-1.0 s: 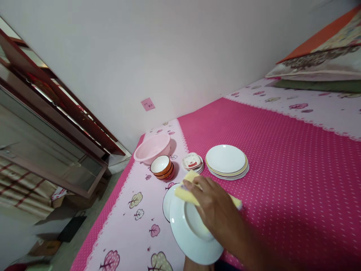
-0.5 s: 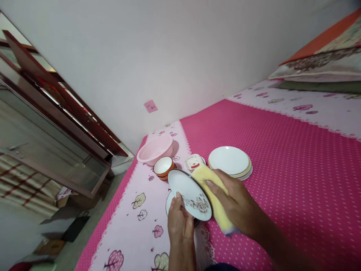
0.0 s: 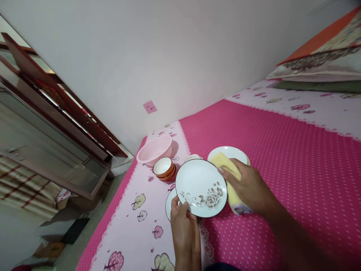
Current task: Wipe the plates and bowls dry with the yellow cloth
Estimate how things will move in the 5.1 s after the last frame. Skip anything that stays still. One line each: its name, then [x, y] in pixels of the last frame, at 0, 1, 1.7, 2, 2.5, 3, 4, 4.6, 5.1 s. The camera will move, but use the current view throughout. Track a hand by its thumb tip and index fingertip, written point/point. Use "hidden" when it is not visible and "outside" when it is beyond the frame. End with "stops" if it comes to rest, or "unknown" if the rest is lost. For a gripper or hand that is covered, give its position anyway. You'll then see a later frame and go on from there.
yellow cloth: [230, 179] [297, 156] [295, 156] [295, 157] [292, 158] [290, 158] [290, 158] [268, 164] [220, 195]
white floral plate with dark rim: [201, 188] [212, 176] [225, 157] [224, 157] [225, 157] [225, 157] [226, 156] [226, 159] [226, 159]
left hand: [189, 199]/[183, 192] [205, 182]/[200, 181] [216, 157]/[216, 157] stops
right hand: [219, 166]/[220, 169] [313, 141]/[304, 140] [307, 143]/[299, 139] [304, 145]/[297, 140] unknown

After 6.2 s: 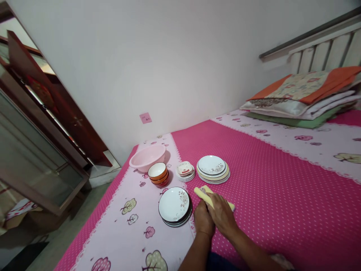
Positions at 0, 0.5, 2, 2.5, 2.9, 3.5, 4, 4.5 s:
yellow cloth: [208, 196] [207, 196] [200, 189] [195, 188] stops
left hand: [211, 202]/[210, 200] [212, 202]/[208, 195] [212, 196]/[213, 194] [206, 207]/[209, 208] [166, 189]/[171, 195] [162, 204]/[163, 205] [160, 200]/[161, 202] [158, 194]/[159, 197]
right hand: [210, 203]/[205, 193] [212, 205]/[206, 193] [202, 189]/[201, 187] [197, 188]/[195, 185] stops

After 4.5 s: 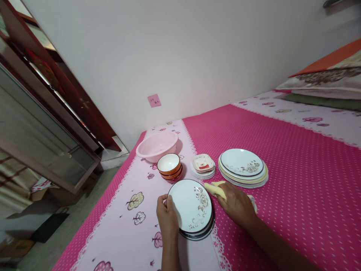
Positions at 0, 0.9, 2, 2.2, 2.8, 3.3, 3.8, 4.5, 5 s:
yellow cloth: [217, 190] [221, 191] [234, 177] [229, 173] [208, 198] [208, 201] [203, 207] [219, 181] [205, 212]
white floral plate with dark rim: [190, 206] [194, 192] [192, 196] [198, 196] [201, 201] [201, 202] [202, 193] [210, 202] [199, 196]
left hand: [169, 194]/[170, 197] [181, 193]/[183, 184] [167, 195]/[181, 183] [172, 193]/[188, 182] [179, 192]/[198, 183] [181, 192]/[199, 183] [182, 193]/[198, 186] [187, 193]/[204, 183] [179, 194]/[196, 186]
right hand: [220, 193]/[215, 187] [221, 194]/[215, 189] [238, 168]/[236, 170] [235, 176]/[230, 168] [218, 189]/[214, 192] [210, 205]/[206, 193] [212, 213]/[196, 210] [224, 191]/[211, 182] [219, 219]/[200, 214]

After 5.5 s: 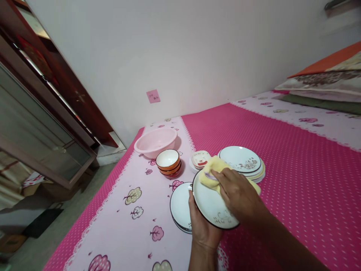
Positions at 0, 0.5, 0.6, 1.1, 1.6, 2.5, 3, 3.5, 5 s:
yellow cloth: [217, 172] [208, 207] [201, 209] [215, 175] [208, 210] [237, 185] [247, 178] [253, 194] [232, 206]
white floral plate with dark rim: [215, 200] [198, 190] [202, 189] [212, 197] [203, 190] [204, 194] [240, 218] [223, 204] [205, 195]
left hand: [191, 188]/[208, 178] [178, 188]/[195, 179] [183, 190]/[196, 185] [189, 187]/[205, 178] [181, 187]/[198, 182] [182, 188]/[193, 178] [215, 196]/[221, 192] [199, 187]/[195, 187] [185, 182]/[184, 179]
right hand: [221, 183]/[210, 172] [220, 210]/[204, 209] [211, 213]/[194, 213] [218, 184]/[208, 176] [220, 213]/[204, 212] [236, 179]/[228, 175] [246, 173]/[235, 171] [227, 174]/[225, 179] [212, 177]/[208, 174]

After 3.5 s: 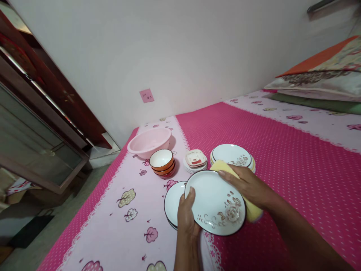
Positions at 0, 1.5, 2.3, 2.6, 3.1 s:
yellow cloth: [241, 191] [223, 203] [238, 206] [237, 214] [219, 206]
white floral plate with dark rim: [215, 202] [197, 194] [207, 202] [208, 224] [193, 194]
left hand: [192, 186]/[189, 187] [178, 182]/[177, 179] [179, 183]/[182, 180] [192, 190]/[192, 202] [171, 182]/[176, 184]
right hand: [217, 173]/[216, 177] [204, 176]/[200, 173] [212, 185]/[202, 180] [209, 197]/[196, 192] [201, 179]/[195, 174]

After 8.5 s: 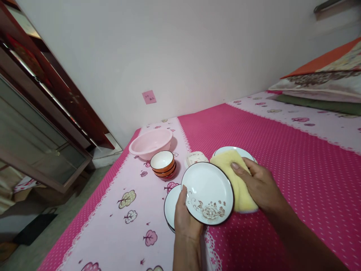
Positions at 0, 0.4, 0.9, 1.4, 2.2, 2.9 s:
yellow cloth: [236, 179] [243, 165] [218, 169] [210, 206] [223, 181] [240, 184]
white floral plate with dark rim: [208, 193] [207, 191] [205, 191] [197, 189] [208, 192] [208, 191]
left hand: [187, 184]/[195, 180] [179, 182]/[193, 176] [179, 183]/[193, 175] [173, 184]/[189, 177] [184, 182]/[198, 174] [182, 182]/[196, 173]
right hand: [230, 162]/[228, 164] [245, 163]/[241, 156] [223, 180]/[211, 173] [222, 211]/[206, 206] [226, 187]/[216, 187] [238, 174]/[228, 166]

